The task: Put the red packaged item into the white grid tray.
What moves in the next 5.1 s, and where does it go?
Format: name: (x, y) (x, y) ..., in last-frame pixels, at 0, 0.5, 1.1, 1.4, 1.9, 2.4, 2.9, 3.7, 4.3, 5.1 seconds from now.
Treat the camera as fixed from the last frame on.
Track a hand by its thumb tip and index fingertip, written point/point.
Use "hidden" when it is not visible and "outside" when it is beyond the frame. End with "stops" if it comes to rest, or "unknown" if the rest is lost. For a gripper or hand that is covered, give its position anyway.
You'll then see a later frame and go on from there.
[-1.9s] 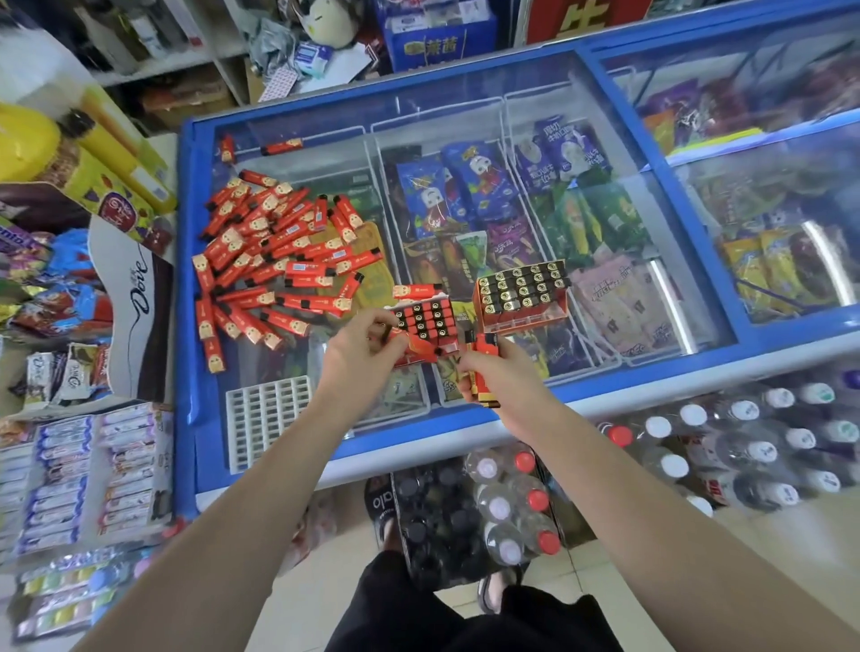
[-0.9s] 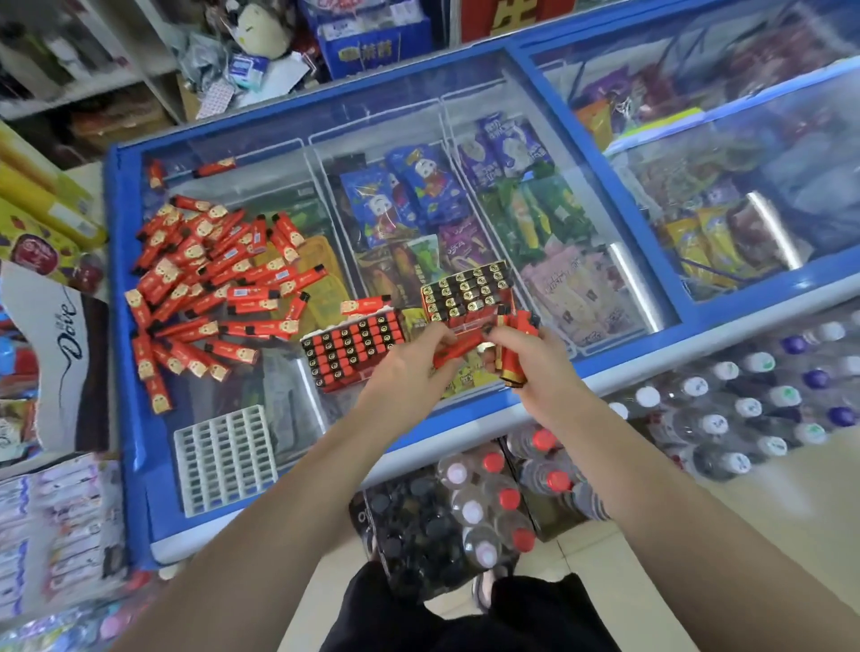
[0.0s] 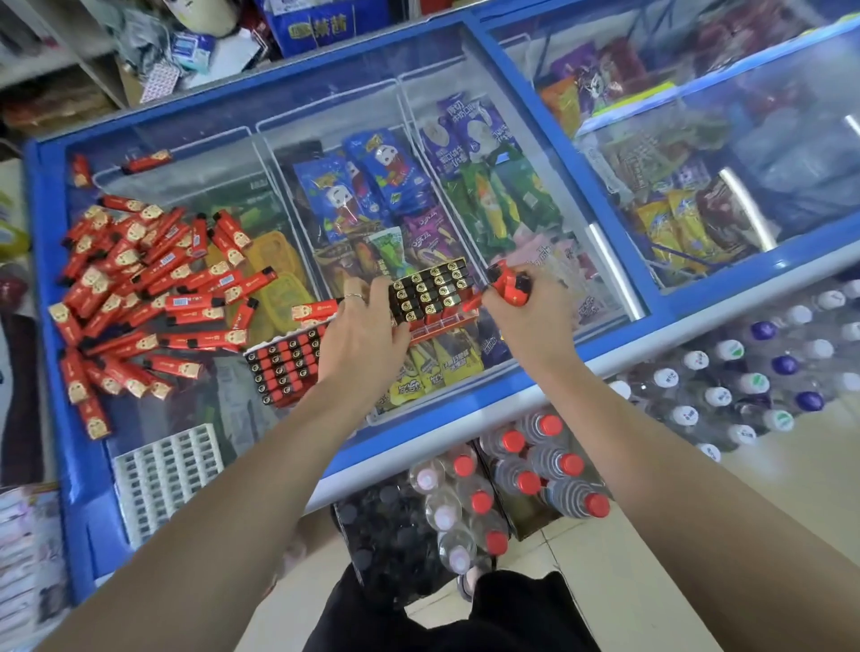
bunch of red lighters: (511, 285) (492, 288) (493, 317) (496, 316) (370, 397) (391, 393) (382, 398) (377, 402) (367, 418) (385, 399)
red display box of lighters: (289, 364) (289, 364) (289, 364) (289, 364) (289, 364) (289, 364) (289, 364) (290, 361) (295, 358) (311, 356)
left hand: (401, 320)/(383, 280) (389, 318)/(383, 288) (389, 317)/(381, 285) (412, 324)/(392, 281) (336, 364)/(337, 364) (285, 370)/(286, 356) (303, 385)/(300, 377) (307, 377)/(305, 378) (302, 384)/(302, 379) (320, 370)/(302, 377)
right hand: (491, 293)/(501, 305) (471, 297)/(476, 299) (466, 302)/(477, 300) (471, 299)/(474, 297) (334, 395)/(328, 386) (358, 369)/(364, 368) (375, 366)/(372, 378) (352, 372)/(347, 363) (336, 388)/(337, 383) (382, 379)/(367, 373)

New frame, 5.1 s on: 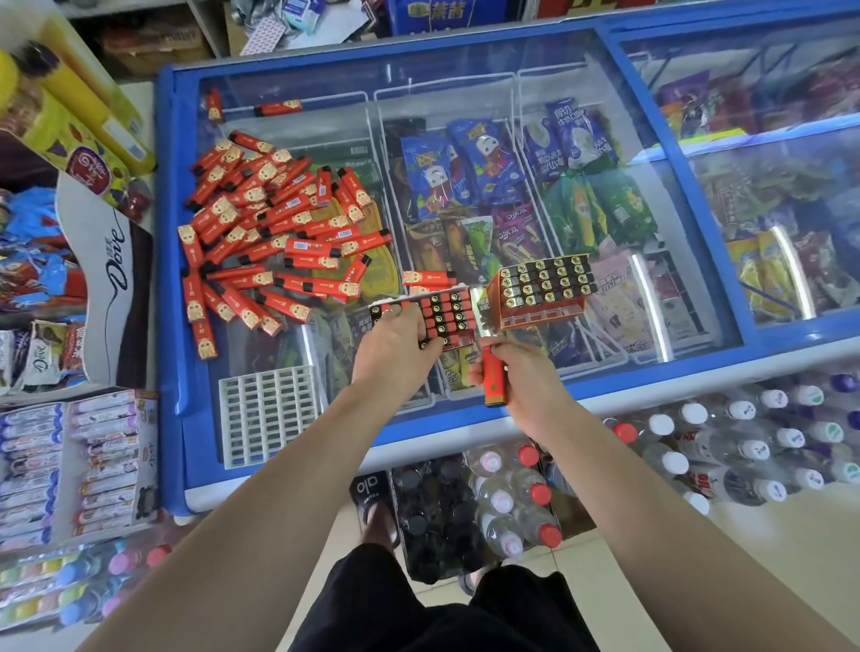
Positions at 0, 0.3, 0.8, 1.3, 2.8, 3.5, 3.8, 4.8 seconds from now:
bunch of red lighters: (493, 374) (495, 355) (494, 330) hidden hidden hidden hidden hidden
bunch of red lighters: hidden hidden hidden hidden (200, 291) (205, 285) (209, 285) (217, 273)
bunch of red lighters: hidden hidden hidden hidden hidden (352, 266) (334, 273) (268, 299)
left hand: (436, 334)/(419, 338) (436, 335)/(419, 338) (437, 336)/(418, 337) (436, 336)/(418, 337) (234, 327)/(195, 307) (243, 328)/(202, 302) (238, 324)/(206, 305) (238, 268)/(202, 290)
right hand: (493, 354)/(480, 346) (501, 334)/(485, 318) (492, 332)/(500, 324) (466, 343)/(472, 335) (342, 310)/(336, 280) (347, 296)/(369, 278) (332, 271)/(351, 261) (254, 315)/(310, 288)

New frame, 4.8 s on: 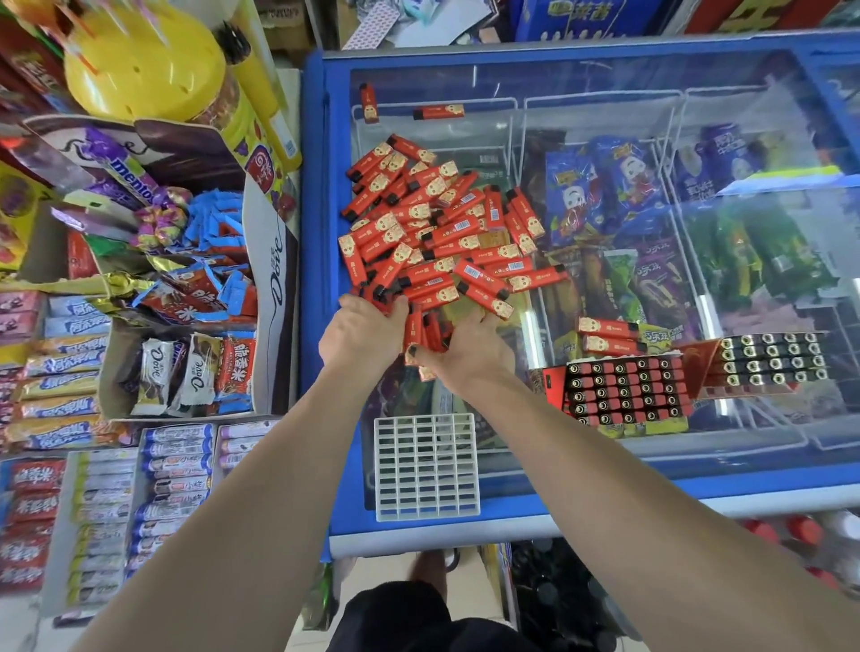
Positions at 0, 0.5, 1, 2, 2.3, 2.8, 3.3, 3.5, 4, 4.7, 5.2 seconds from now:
white grid tray: (426, 467) (426, 467) (426, 467) (426, 467) (426, 467) (436, 469) (443, 437) stops
bunch of red lighters: (376, 297) (395, 311) (412, 338) (373, 331) (361, 333) (389, 449) (405, 398) (413, 407) (402, 412) (379, 404) (374, 401)
bunch of red lighters: (427, 332) (429, 350) (460, 345) (496, 332) (476, 386) (463, 427) (483, 397) (475, 401) (473, 404) (443, 383) (447, 391)
left hand: (403, 295)/(355, 312) (411, 323)/(371, 315) (417, 350)/(386, 346) (376, 336)/(364, 340) (370, 351)/(376, 345) (403, 453)/(390, 467) (448, 409)/(437, 413) (459, 423)/(446, 419) (429, 429)/(418, 421) (396, 411)/(387, 421) (393, 407)/(383, 417)
right hand: (415, 350)/(470, 323) (426, 372)/(442, 369) (456, 369)/(469, 364) (477, 340)/(497, 339) (454, 392)/(458, 389) (451, 450)/(460, 442) (460, 385)/(461, 393) (451, 371)/(445, 384) (439, 382)/(449, 398) (412, 366)/(411, 363) (414, 373)/(416, 375)

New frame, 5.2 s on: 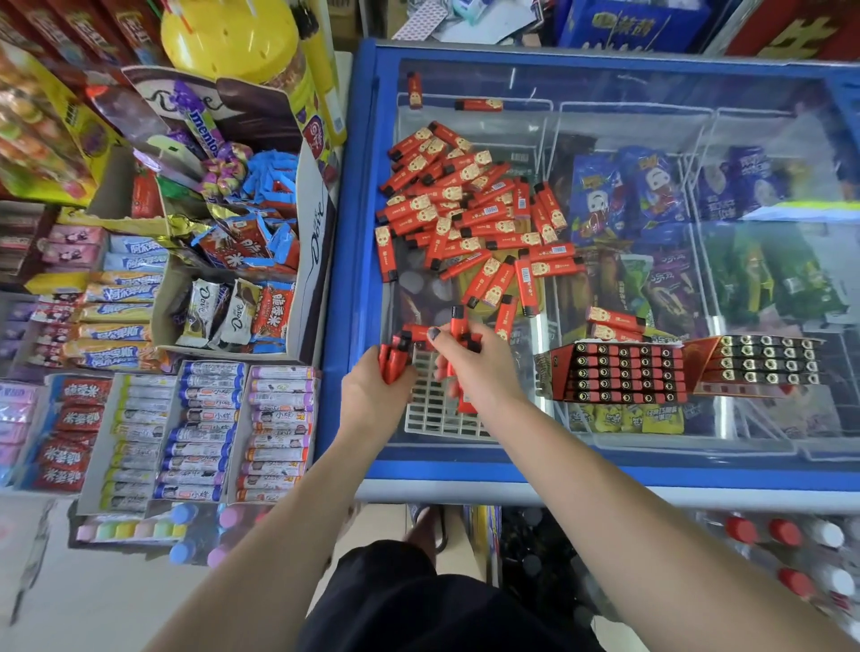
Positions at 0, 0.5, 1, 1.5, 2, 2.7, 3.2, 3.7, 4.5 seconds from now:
bunch of red lighters: (394, 359) (408, 359) (387, 348) (388, 337) (390, 337) stops
bunch of red lighters: (462, 354) (471, 354) (491, 371) (479, 382) (471, 398) (492, 386) (478, 363) (486, 345) (490, 345)
left hand: (410, 366)/(400, 374) (447, 368)/(431, 362) (415, 346)/(405, 363) (415, 342)/(408, 346) (421, 338)/(413, 346) (430, 341)/(418, 345) stops
right hand: (434, 333)/(436, 337) (453, 325)/(447, 335) (462, 323)/(455, 326) (459, 333)/(453, 338) (443, 334)/(450, 356) (489, 355)/(475, 362) (481, 351)/(472, 343) (483, 343)/(477, 337) (461, 360)/(473, 321)

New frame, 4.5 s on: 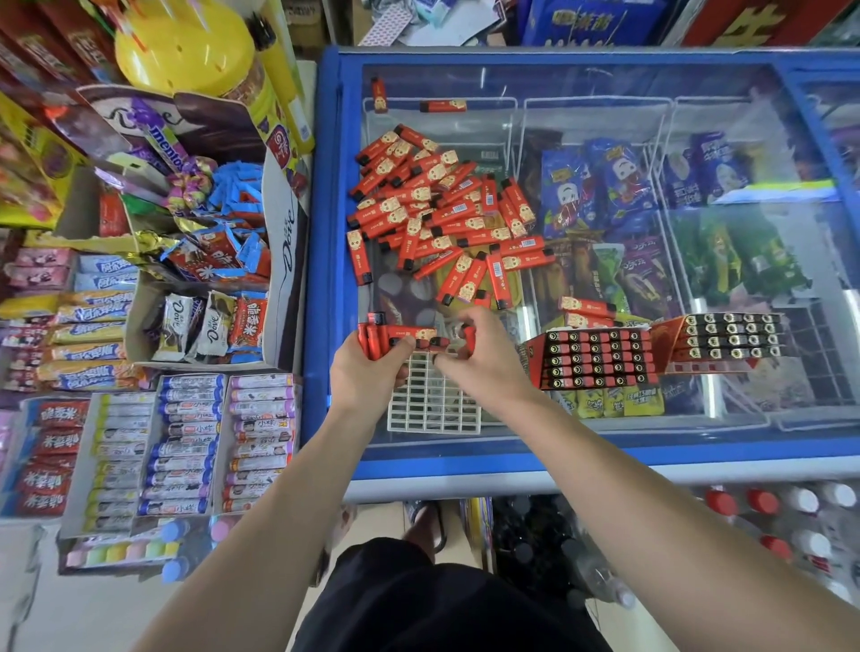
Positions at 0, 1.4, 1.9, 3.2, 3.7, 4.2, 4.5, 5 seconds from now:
bunch of red lighters: (372, 337) (374, 339) (404, 342) (406, 389) (407, 389) (395, 398) (399, 397) (380, 387)
left hand: (407, 339)/(395, 346) (406, 338)/(394, 345) (427, 340)/(429, 349) (417, 395)/(408, 397) (420, 395)/(409, 398) (408, 375)/(416, 385) (412, 377)/(419, 390) (401, 375)/(408, 394)
right hand: (437, 356)/(447, 318) (466, 351)/(462, 347) (447, 322)/(435, 309) (492, 338)/(485, 335) (478, 351)/(474, 342) (437, 392)/(434, 388) (437, 399)/(411, 366) (426, 383)/(420, 374)

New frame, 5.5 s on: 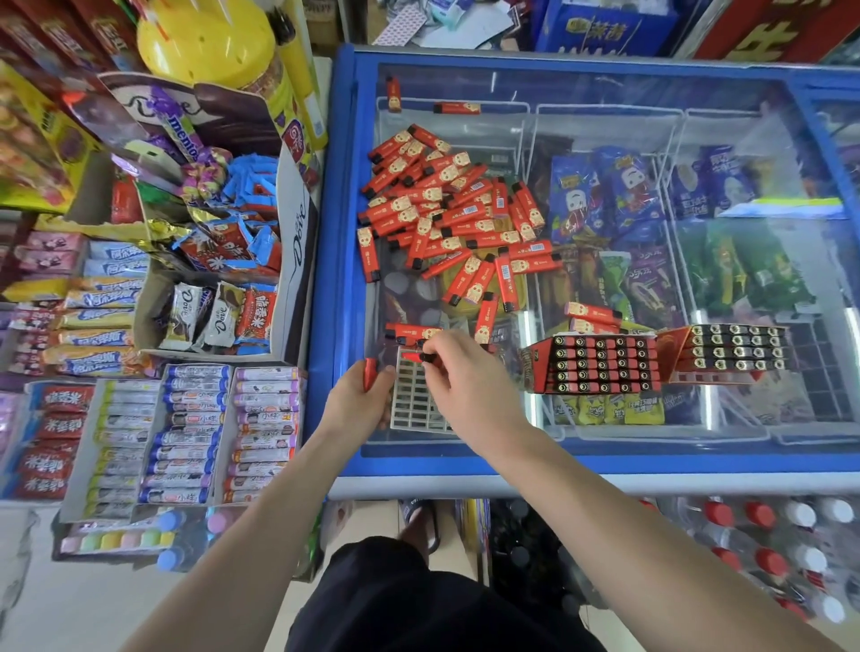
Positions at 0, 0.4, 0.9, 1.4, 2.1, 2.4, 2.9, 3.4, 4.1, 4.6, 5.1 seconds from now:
bunch of red lighters: (370, 375) (393, 390) (403, 374) (427, 374) (418, 351) hidden hidden hidden hidden hidden hidden
bunch of red lighters: hidden hidden hidden hidden hidden hidden (418, 332) (424, 332) (437, 311) (475, 273) (490, 276)
bunch of red lighters: hidden hidden hidden hidden (488, 312) (488, 312) (483, 308) (493, 295) (506, 278) (519, 247) (523, 260)
left hand: (388, 367)/(385, 388) (398, 401)/(393, 391) (400, 388)/(402, 384) (417, 390)/(410, 378) (423, 350)/(395, 363) (427, 347)/(394, 349) (404, 305)/(412, 309) (419, 336)/(417, 323) (418, 312)/(437, 294) (471, 297)/(451, 249) (483, 292)/(469, 269)
right hand: (429, 362)/(431, 354) (440, 384)/(419, 354) (431, 362)/(428, 349) (440, 376)/(436, 365) (435, 363)/(427, 354) (452, 344)/(445, 333) (478, 316)/(471, 306) (497, 315)/(488, 302) (501, 302)/(515, 289) (532, 269)/(531, 235) (540, 282)/(536, 270)

